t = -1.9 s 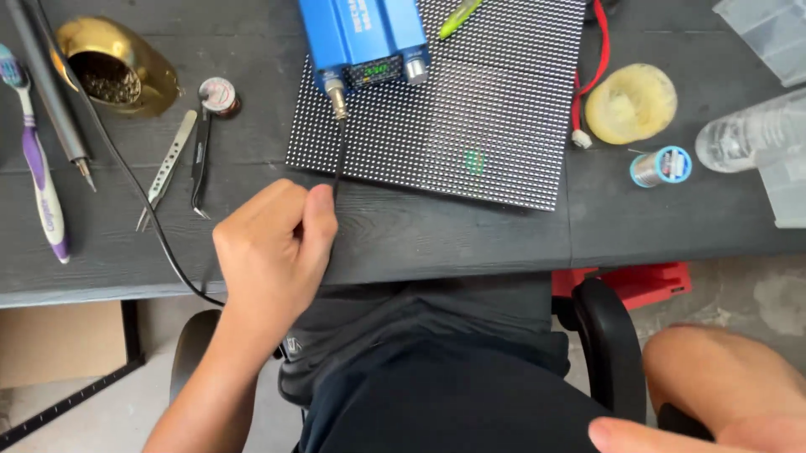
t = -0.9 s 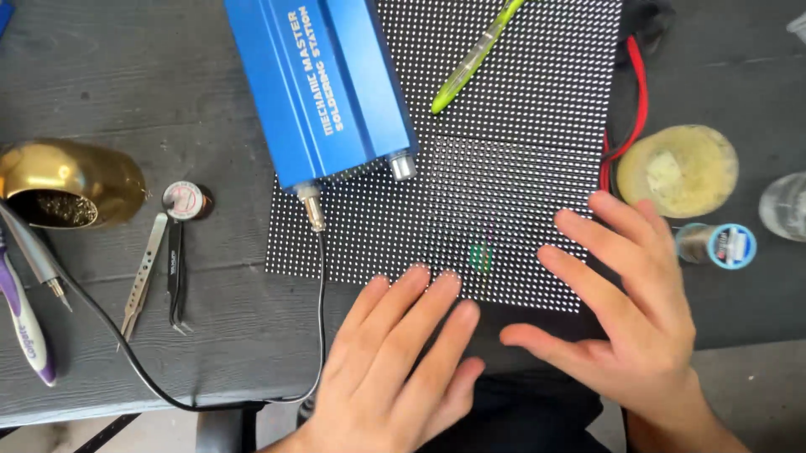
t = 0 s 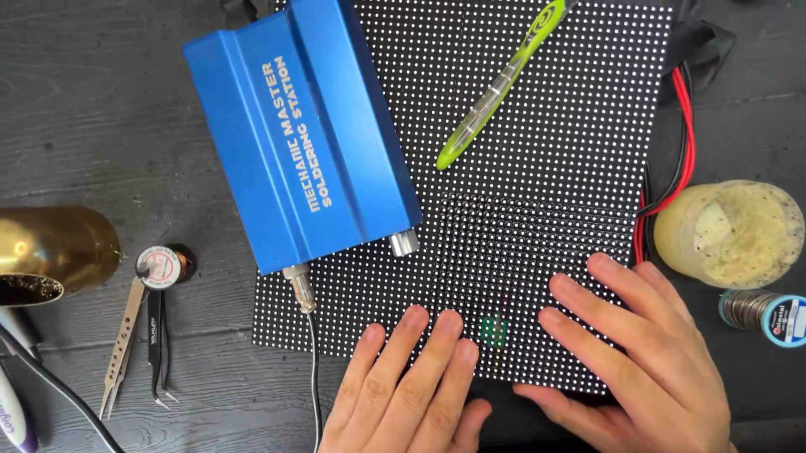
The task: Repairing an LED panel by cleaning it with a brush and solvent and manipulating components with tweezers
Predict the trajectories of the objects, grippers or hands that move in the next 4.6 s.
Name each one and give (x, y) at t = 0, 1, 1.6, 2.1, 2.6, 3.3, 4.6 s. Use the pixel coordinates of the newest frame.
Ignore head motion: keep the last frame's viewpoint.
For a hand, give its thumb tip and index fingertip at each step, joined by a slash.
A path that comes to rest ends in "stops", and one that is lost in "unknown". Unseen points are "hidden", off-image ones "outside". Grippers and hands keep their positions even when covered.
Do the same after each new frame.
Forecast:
left hand: (487, 412)/(471, 341) (475, 410)/(464, 340) (469, 410)/(459, 341) (483, 404)/(473, 340) (496, 404)/(484, 362) (495, 407)/(480, 349) (497, 425)/(482, 367)

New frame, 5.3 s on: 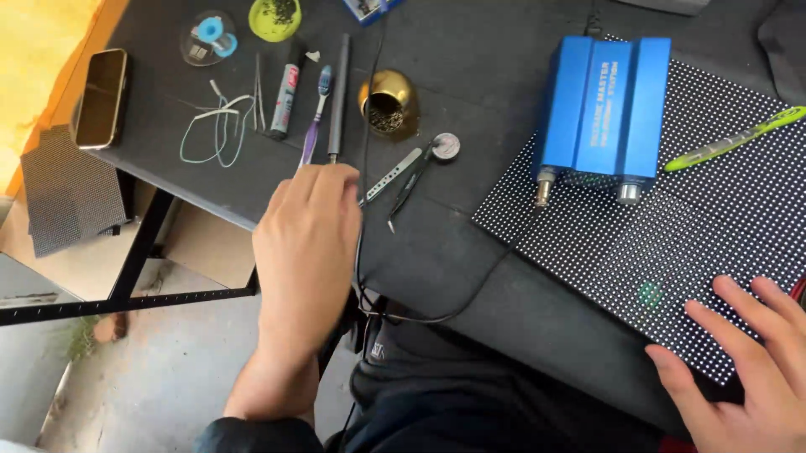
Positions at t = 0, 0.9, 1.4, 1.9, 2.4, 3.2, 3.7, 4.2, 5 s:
silver perforated tweezers: (389, 177) (353, 297) (659, 324) (659, 326) (653, 323) stops
left hand: (352, 197)/(359, 184) (436, 300)/(466, 277) (712, 337)/(708, 313) (702, 345)/(712, 332) (700, 345)/(702, 332) (700, 344)/(712, 335) stops
right hand: (661, 341)/(698, 307) (700, 347)/(752, 308) (699, 342)/(756, 296) (700, 347)/(737, 306) (710, 345)/(735, 304) (722, 344)/(737, 302) (721, 347)/(737, 303) (724, 346)/(739, 305) (730, 344)/(738, 302)

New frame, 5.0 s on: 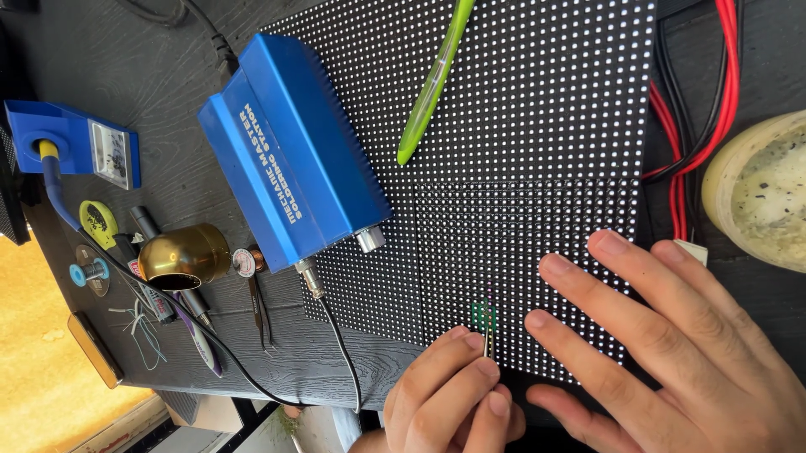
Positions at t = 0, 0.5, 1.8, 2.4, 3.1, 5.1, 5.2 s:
silver perforated tweezers: (487, 350) (487, 353) (478, 419) (486, 414) (494, 423) outside outside
left hand: (503, 404)/(500, 397) (506, 409)/(500, 399) (479, 418)/(453, 412) (491, 389)/(479, 380) (499, 404)/(486, 393) unknown
right hand: (535, 389)/(531, 310) (537, 390)/(532, 313) (536, 393)/(535, 314) (545, 395)/(542, 312) (545, 400)/(550, 320) outside outside

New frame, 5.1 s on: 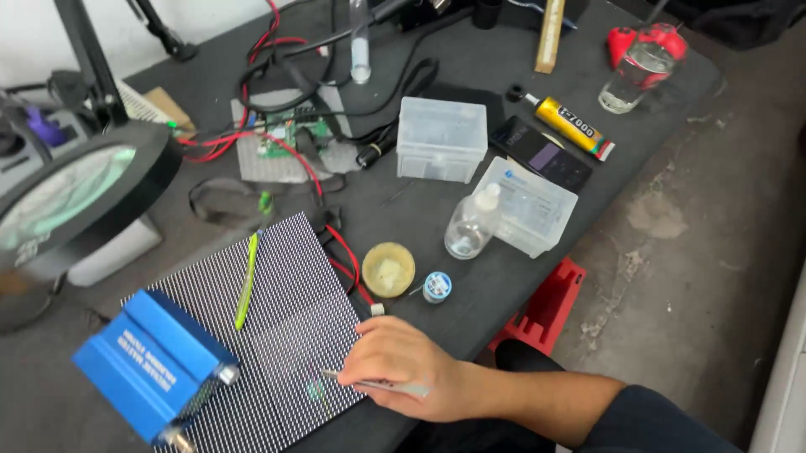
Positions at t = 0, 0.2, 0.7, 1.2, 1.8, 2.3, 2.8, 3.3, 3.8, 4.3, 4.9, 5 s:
silver perforated tweezers: (378, 384) (388, 384) (386, 365) (374, 369) (390, 360) (390, 360) (391, 359) (390, 358) (392, 356) (391, 354) (392, 354) (398, 356)
right hand: (361, 387)/(344, 381) (372, 385)/(357, 380) (360, 377)/(347, 372) (356, 378)/(349, 370) (374, 379)/(361, 358) (374, 372)/(366, 356) (376, 374)/(368, 357) (376, 371)/(368, 355) (375, 370)/(367, 354) (373, 369)/(367, 351) (374, 372)/(367, 349) (375, 374)/(365, 356)

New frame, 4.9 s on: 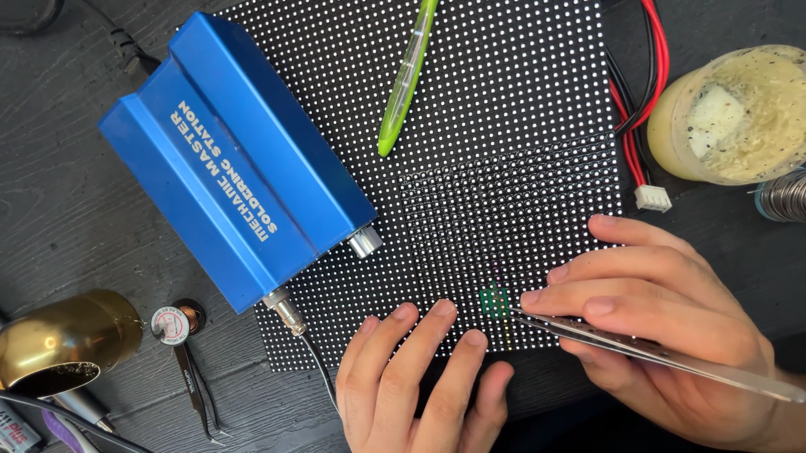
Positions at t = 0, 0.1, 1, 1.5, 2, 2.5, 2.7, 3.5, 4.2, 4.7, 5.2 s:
silver perforated tweezers: (652, 354) (657, 357) (674, 380) (647, 364) (629, 356) (624, 357) stops
left hand: (498, 368)/(475, 337) (498, 371)/(476, 339) (477, 399)/(452, 370) (491, 396)/(466, 364) (493, 387)/(469, 353) (495, 386)/(470, 352) unknown
right hand: (579, 353)/(588, 312) (577, 354)/(567, 310) (623, 390)/(599, 338) (658, 385)/(591, 318) (614, 376)/(564, 316) (615, 378)/(564, 321) (600, 376)/(564, 318) (590, 373)/(562, 317) (588, 366)/(564, 318) (590, 372)/(561, 317) (595, 370)/(563, 319)

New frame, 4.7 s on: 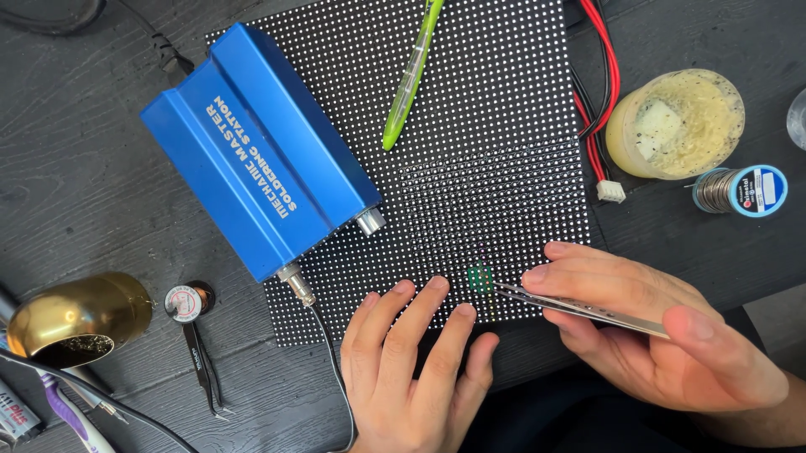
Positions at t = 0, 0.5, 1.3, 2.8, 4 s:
right hand: (565, 327)/(541, 282) (569, 326)/(543, 283) (571, 325)/(543, 283) (626, 314)/(551, 286) (623, 311)/(550, 288)

